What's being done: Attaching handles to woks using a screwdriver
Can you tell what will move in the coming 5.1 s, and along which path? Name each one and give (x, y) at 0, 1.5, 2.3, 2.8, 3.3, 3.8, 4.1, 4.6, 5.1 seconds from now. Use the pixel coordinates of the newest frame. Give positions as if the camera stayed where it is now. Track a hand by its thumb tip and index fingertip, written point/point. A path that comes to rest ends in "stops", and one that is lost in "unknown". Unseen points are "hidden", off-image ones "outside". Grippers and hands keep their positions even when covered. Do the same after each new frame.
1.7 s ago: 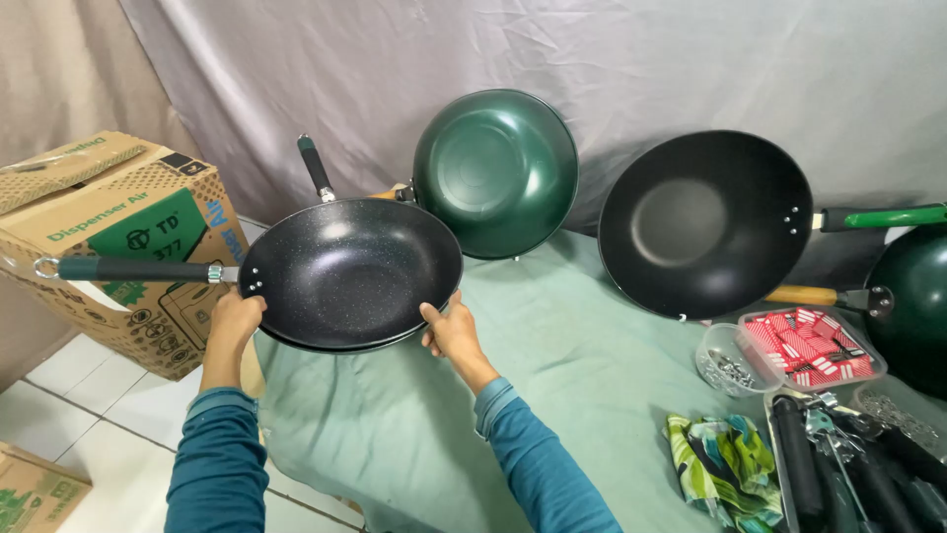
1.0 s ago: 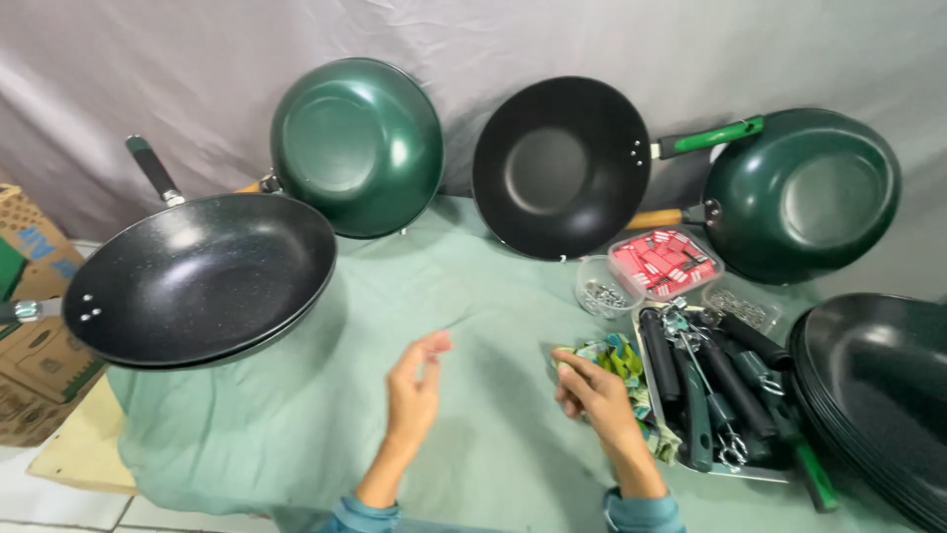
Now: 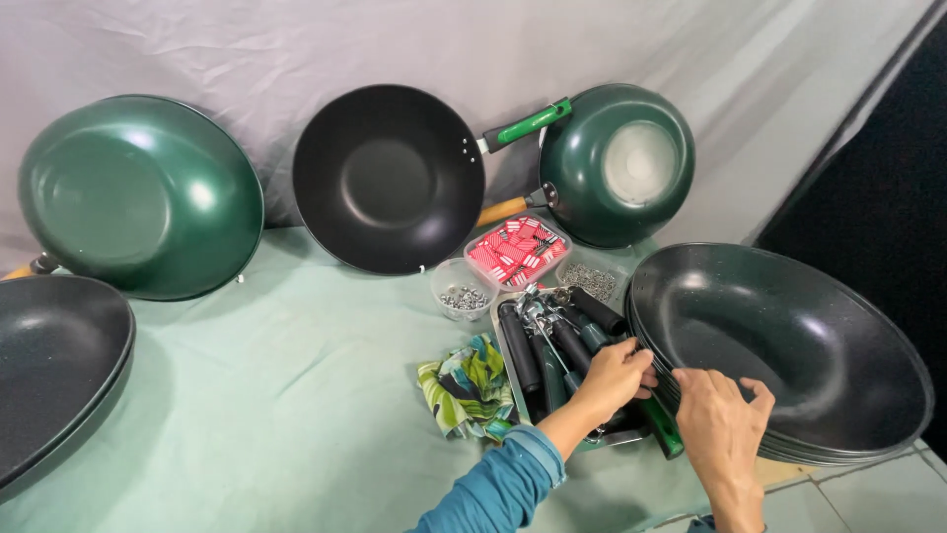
handleless green wok with black interior: (777, 345) (523, 298) (327, 401) (308, 417) (317, 405) (283, 382) (304, 343) (266, 380) (281, 397)
left hand: (647, 354)/(658, 361) (449, 367)/(451, 348) (288, 486)/(284, 479) (274, 507)/(210, 451) (311, 500)/(295, 499) (255, 476)/(255, 494) (196, 453)/(176, 510) (138, 449)/(188, 431) (179, 453)/(216, 448)
right hand: (691, 374)/(680, 381) (481, 390)/(469, 394) (302, 507)/(294, 508) (311, 509)/(307, 508) (312, 506)/(304, 504) (379, 452)/(383, 421) (375, 432)/(386, 401) (401, 421)/(416, 388) (390, 432)/(405, 395)

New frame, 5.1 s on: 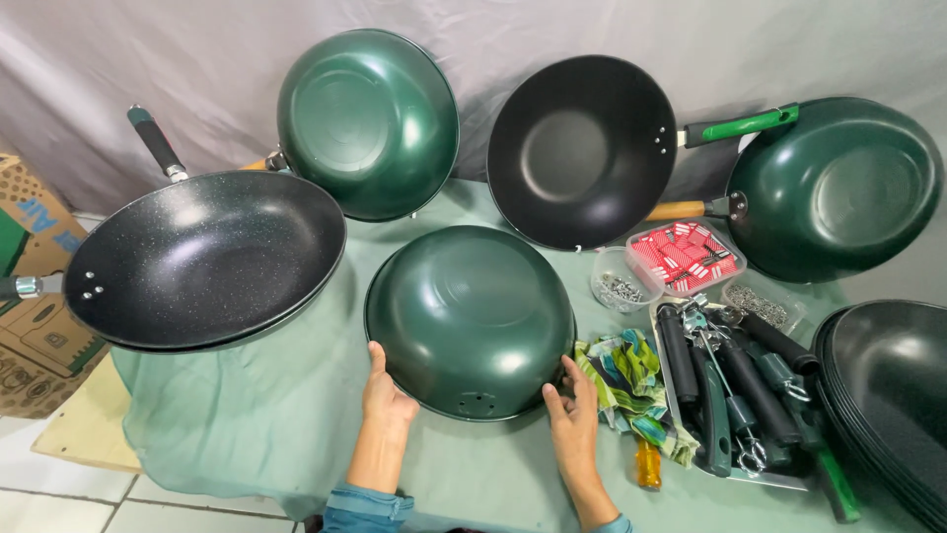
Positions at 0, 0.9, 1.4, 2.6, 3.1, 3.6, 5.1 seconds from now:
chrome handle bracket: hidden hidden hidden hidden (684, 323) (522, 404) (487, 411)
left hand: (374, 340)/(392, 345) (444, 385)/(476, 374) (482, 392)/(492, 378) (474, 388)/(482, 377) (483, 392)/(485, 404) (487, 393)/(504, 398) (487, 389)/(505, 394)
right hand: (550, 387)/(565, 357) (555, 389)/(575, 357) (568, 381)/(581, 355) (687, 305)/(683, 303) (696, 318)/(681, 299) (528, 401)/(545, 370) (498, 403)/(513, 411)

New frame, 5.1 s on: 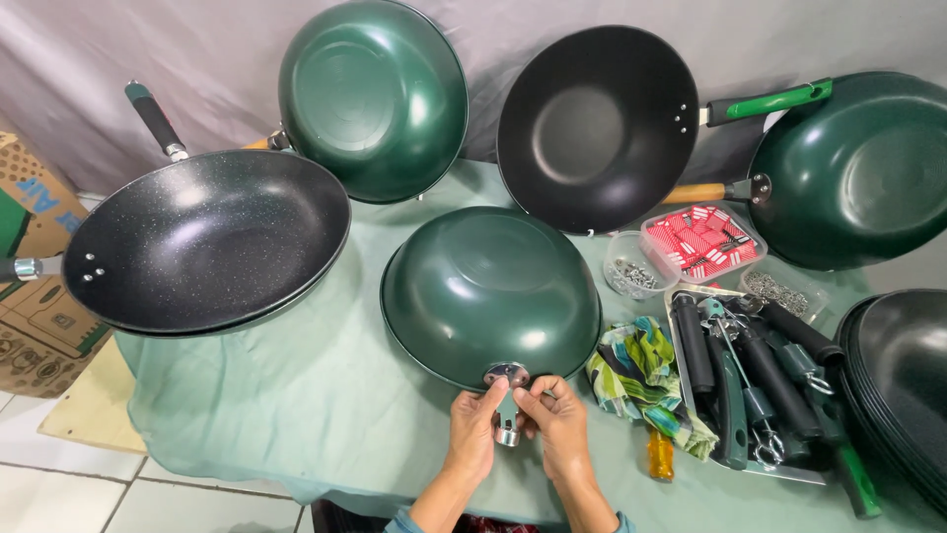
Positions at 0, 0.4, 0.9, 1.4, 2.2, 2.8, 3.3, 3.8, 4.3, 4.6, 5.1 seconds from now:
handleless green wok with black interior: (491, 299) (493, 297) (490, 297) (494, 300) (490, 298) (485, 295) (484, 279) (486, 287) stops
chrome handle bracket: (506, 400) (509, 398) (503, 398) (507, 397) (503, 395) (494, 389) (489, 362) (502, 377) stops
left hand: (507, 378)/(525, 383) (506, 377)/(513, 398) (499, 378)/(515, 387) (503, 376)/(518, 395) (500, 375)/(509, 384) (490, 367)/(502, 371) (485, 342)/(493, 372) (494, 358)/(495, 368) (496, 363)/(496, 363) (497, 364)/(497, 368) (497, 361)/(499, 360)
right hand: (517, 392)/(533, 400) (631, 340)/(633, 333) (624, 264)/(623, 259) (633, 265)/(627, 258) (633, 250)/(630, 236) (531, 445)/(520, 445) (494, 395)/(481, 387) (488, 392)/(479, 388) (549, 436)/(546, 437) (558, 462)/(558, 465) (552, 470)/(558, 477)

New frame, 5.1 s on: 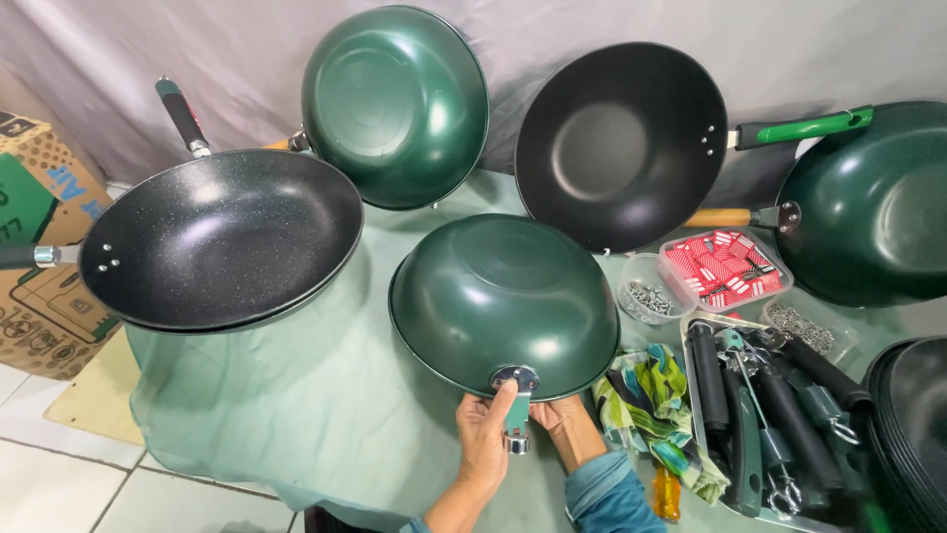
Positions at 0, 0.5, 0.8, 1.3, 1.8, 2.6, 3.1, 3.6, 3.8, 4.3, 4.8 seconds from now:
handleless green wok with black interior: (505, 306) (504, 309) (504, 309) (505, 309) (507, 312) (512, 323) (515, 324) (517, 322) (515, 324) (517, 325) (522, 322)
chrome handle bracket: (516, 406) (515, 408) (515, 408) (510, 403) (513, 409) (510, 422) (513, 426) (515, 422) (513, 425) stops
left hand: (509, 385)/(510, 383) (508, 384)/(508, 395) (510, 383)/(503, 412) (504, 382)/(477, 427) (508, 385)/(522, 394) (509, 398)/(516, 416) (511, 400)/(526, 415) (514, 397)/(512, 424) (511, 399)/(507, 416) (515, 402)/(486, 438) (516, 405)/(485, 445)
right hand: (559, 503)/(565, 511) (523, 439)/(533, 450) (511, 400)/(524, 412) (542, 415)/(537, 420) (664, 292)/(662, 286) (651, 291)/(656, 286) (648, 293)/(643, 292) (654, 277)/(652, 277) (662, 263)/(661, 264) (534, 403)/(534, 386) (529, 408)/(521, 390)

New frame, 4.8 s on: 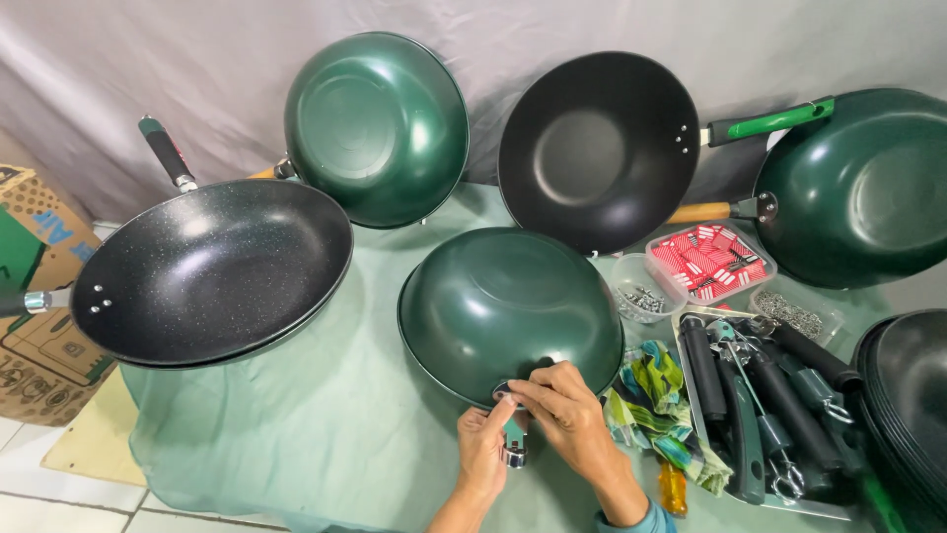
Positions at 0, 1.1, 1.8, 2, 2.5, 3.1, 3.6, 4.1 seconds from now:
left hand: (511, 399)/(484, 441) (516, 397)/(520, 417) (514, 397)/(481, 436) (515, 396)/(490, 435) (517, 396)/(504, 425) (514, 394)/(515, 413) (514, 394)/(515, 420) (514, 397)/(484, 438)
right hand: (521, 398)/(512, 381) (526, 395)/(518, 382) (540, 392)/(517, 382) (553, 392)/(534, 392) (560, 392)/(523, 374) (560, 389)/(528, 379) (530, 389)/(519, 381) (526, 390)/(514, 381)

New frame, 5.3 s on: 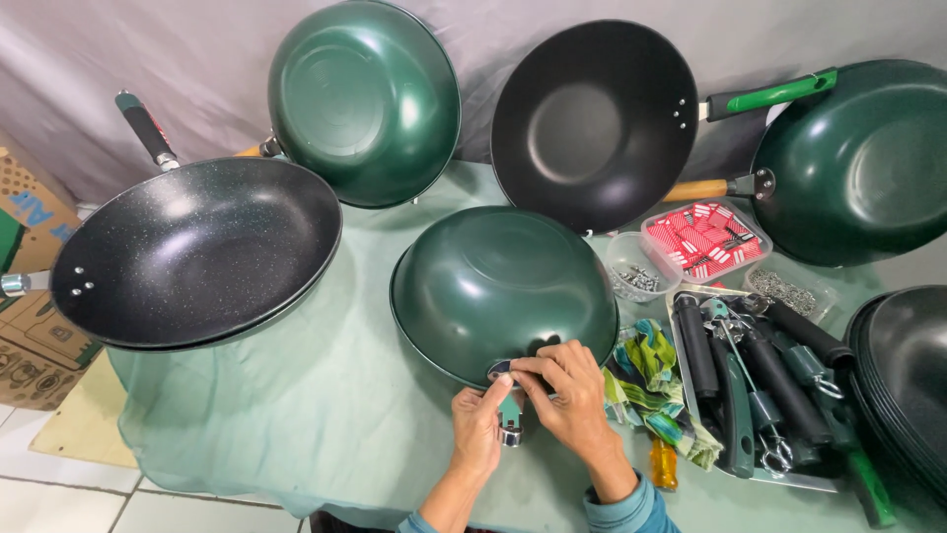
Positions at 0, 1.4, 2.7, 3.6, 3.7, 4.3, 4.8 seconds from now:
left hand: (509, 377)/(501, 412) (506, 377)/(498, 404) (504, 372)/(490, 408) (504, 377)/(509, 391) (505, 377)/(509, 398) (504, 381)/(511, 380) (506, 381)/(514, 379)
right hand: (517, 369)/(517, 362) (636, 270)/(643, 259) (550, 426)/(545, 410) (522, 390)/(535, 368) (524, 387)/(535, 369) (524, 386)/(534, 361) (527, 397)/(535, 367)

